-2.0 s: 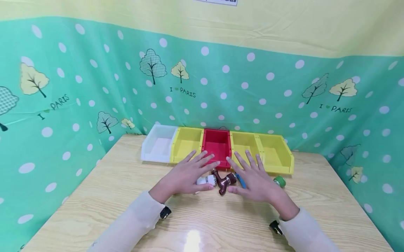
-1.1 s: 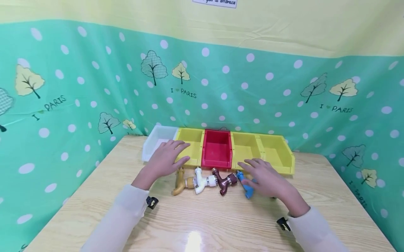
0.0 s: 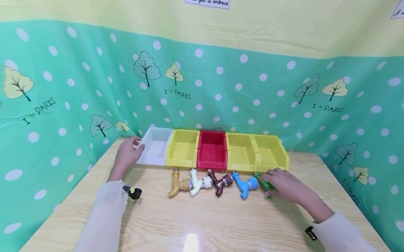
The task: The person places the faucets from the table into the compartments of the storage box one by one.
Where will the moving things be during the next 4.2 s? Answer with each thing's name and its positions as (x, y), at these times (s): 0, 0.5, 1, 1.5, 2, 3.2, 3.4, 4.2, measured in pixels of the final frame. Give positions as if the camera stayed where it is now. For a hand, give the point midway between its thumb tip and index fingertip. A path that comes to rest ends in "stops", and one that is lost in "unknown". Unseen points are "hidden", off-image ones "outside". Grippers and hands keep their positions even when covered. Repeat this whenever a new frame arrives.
green faucet: (266, 185) (266, 184) (264, 183) (264, 184) (269, 180) (267, 149) (264, 149) (262, 153)
right hand: (261, 190) (266, 197) (266, 201) (266, 201) (271, 196) (265, 160) (263, 160) (261, 163)

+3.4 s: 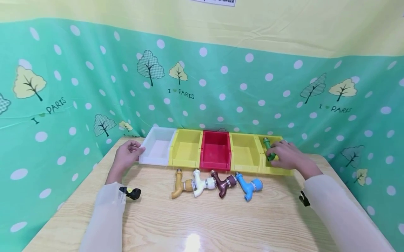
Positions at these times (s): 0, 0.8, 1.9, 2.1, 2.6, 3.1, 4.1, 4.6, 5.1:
blue faucet: (249, 187) (249, 187) (249, 187) (249, 187) (249, 187) (246, 187) (245, 187) (249, 178) (246, 162)
right hand: (268, 161) (265, 164) (266, 161) (264, 166) (255, 181) (248, 193) (245, 197) (250, 188) (248, 172)

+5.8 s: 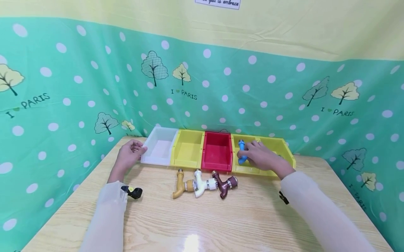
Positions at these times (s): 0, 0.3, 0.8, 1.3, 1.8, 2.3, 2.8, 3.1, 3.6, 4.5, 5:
right hand: (241, 161) (239, 160) (239, 160) (239, 160) (240, 161) (244, 159) (241, 170) (236, 177) (226, 187) (220, 197) (223, 199)

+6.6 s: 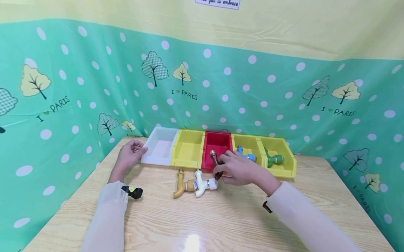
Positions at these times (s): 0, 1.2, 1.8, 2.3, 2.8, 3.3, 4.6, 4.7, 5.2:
dark brown faucet: (217, 165) (213, 149) (213, 151) (212, 153) (212, 154) (216, 155) stops
right hand: (216, 178) (210, 158) (210, 159) (209, 160) (209, 160) (209, 155) (260, 142) (265, 142) (291, 144)

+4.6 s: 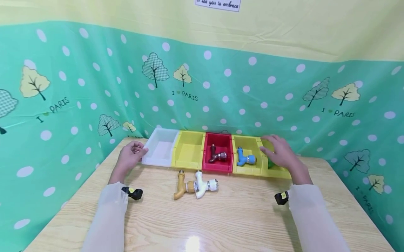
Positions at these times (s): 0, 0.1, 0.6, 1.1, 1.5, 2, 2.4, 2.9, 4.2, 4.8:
right hand: (260, 143) (265, 143) (291, 145) (297, 156) (296, 160) stops

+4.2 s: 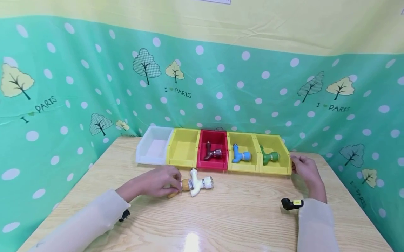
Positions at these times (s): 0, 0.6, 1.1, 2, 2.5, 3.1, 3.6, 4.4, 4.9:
mustard yellow faucet: (181, 185) (182, 185) (182, 183) (185, 149) (185, 146) (188, 146) (189, 147) (189, 147) (187, 152)
left hand: (176, 193) (175, 196) (177, 195) (178, 159) (178, 153) (183, 155) stops

